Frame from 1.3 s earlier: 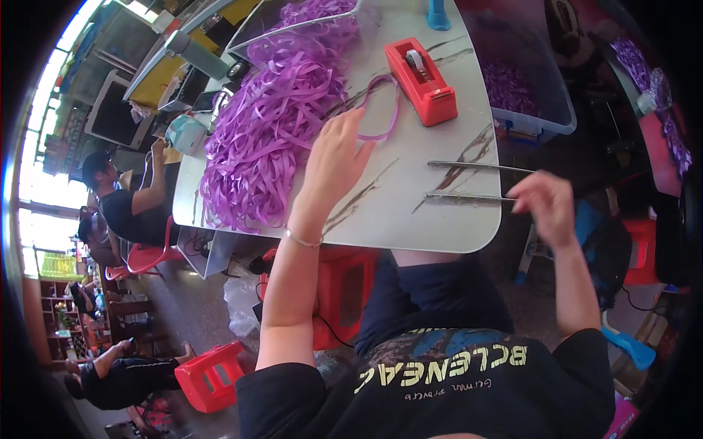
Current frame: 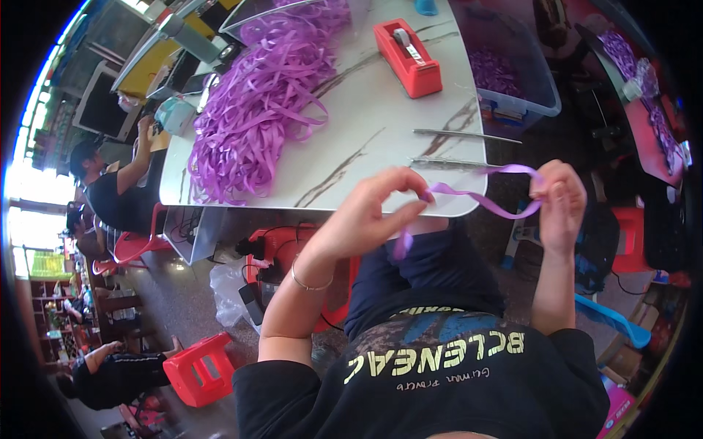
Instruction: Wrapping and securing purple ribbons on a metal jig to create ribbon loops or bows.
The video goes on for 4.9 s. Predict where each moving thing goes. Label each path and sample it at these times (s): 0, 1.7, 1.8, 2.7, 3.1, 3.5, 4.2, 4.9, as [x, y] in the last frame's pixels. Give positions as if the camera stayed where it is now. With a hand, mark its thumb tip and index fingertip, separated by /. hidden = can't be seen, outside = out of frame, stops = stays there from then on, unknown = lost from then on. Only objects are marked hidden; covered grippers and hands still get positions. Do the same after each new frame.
purple ribbon: [489, 198] [524, 214] [529, 199] [511, 183] [507, 195] [506, 196] [503, 197] [489, 214]
left hand: [420, 209]/[425, 201] [516, 199]/[524, 210] [521, 191]/[529, 200] [494, 153]/[510, 167] [454, 162]/[464, 176] [447, 162]/[450, 180] [448, 167]/[451, 178] [480, 185]/[480, 197]
right hand: [549, 184]/[538, 188] [542, 188]/[538, 180] [556, 186]/[549, 184] [504, 258]/[503, 255] [538, 238]/[538, 234] [548, 235]/[549, 229] [544, 236]/[546, 228] [498, 197]/[500, 184]

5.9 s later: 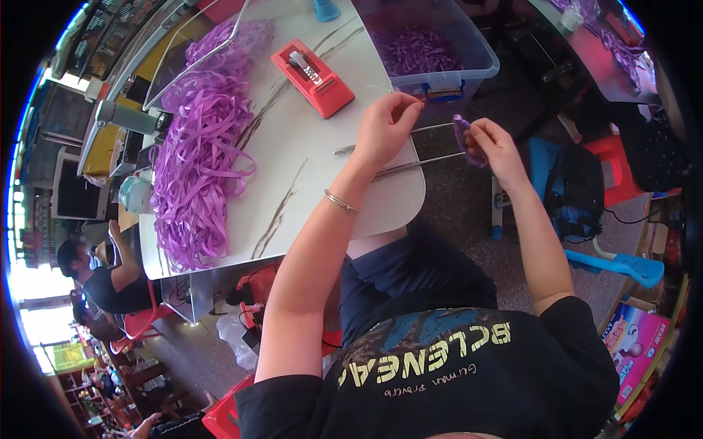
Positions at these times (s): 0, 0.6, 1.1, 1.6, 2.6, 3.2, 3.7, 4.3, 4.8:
purple ribbon: [465, 139] [434, 135] [446, 188] [458, 223] [424, 87] [440, 160] [445, 138] [440, 146] [438, 145]
left hand: [418, 111]/[420, 109] [434, 125]/[423, 121] [430, 122]/[423, 120] [429, 118]/[420, 119] [425, 127]/[419, 130] [427, 124]/[423, 124] [429, 125]/[421, 125] [431, 124]/[425, 123] [439, 138]/[425, 128]
right hand: [473, 128]/[467, 134] [442, 141]/[437, 145] [463, 248]/[457, 247] [473, 317]/[467, 312] outside/[383, 10] [451, 195]/[446, 207] [465, 123]/[447, 122] [442, 148]/[434, 152] [446, 165]/[444, 167]

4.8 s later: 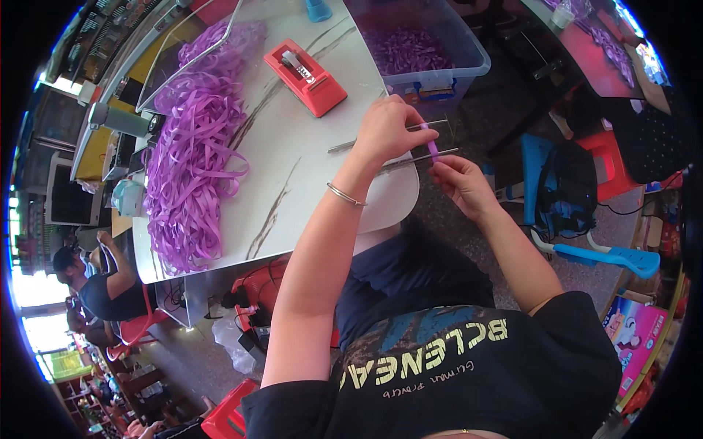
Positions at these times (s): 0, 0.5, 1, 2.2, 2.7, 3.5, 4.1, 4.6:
piece of clear tape: hidden hidden hidden hidden [319, 86] [323, 82] [364, 92] [431, 142]
left hand: [431, 135]/[416, 125] [423, 135]/[427, 131] [409, 154]/[444, 161] [419, 159]/[428, 174] [422, 163]/[432, 171] stops
right hand: [439, 162]/[436, 164] [437, 165]/[436, 170] [437, 164]/[435, 168] [306, 63]/[313, 67] [326, 93]/[334, 98] [326, 88]/[341, 98] [363, 93]/[377, 94] [427, 139]/[441, 135]

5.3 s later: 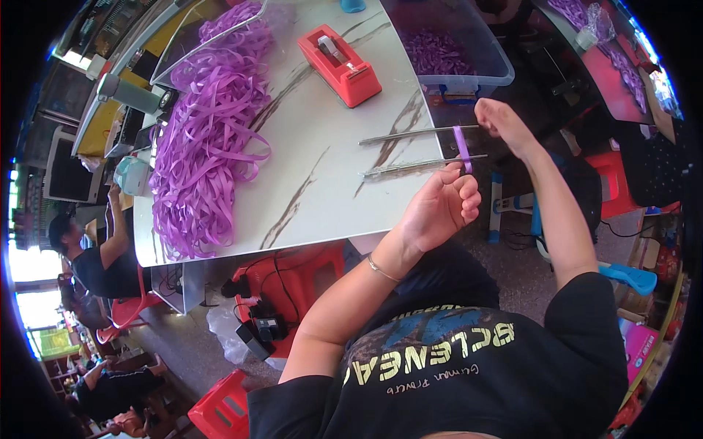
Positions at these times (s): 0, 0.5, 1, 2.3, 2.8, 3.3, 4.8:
purple ribbon: [462, 148] [462, 151] [461, 150] [460, 151] [461, 151] [461, 150] [496, 145]
right hand: [476, 107]/[475, 119] [459, 142]/[443, 143] [459, 143]/[453, 150] [453, 149]/[444, 155] [471, 131]/[462, 148] [466, 140]/[463, 147] [493, 130]/[480, 134]

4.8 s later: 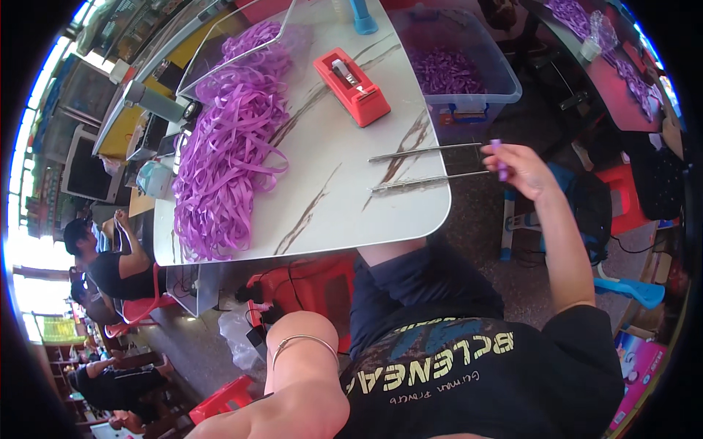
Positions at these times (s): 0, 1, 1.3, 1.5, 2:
purple ribbon: hidden hidden [222, 132] [226, 131] [281, 130]
right hand: [496, 145]/[485, 150] [418, 177]/[403, 173] [386, 222]/[376, 217] stops

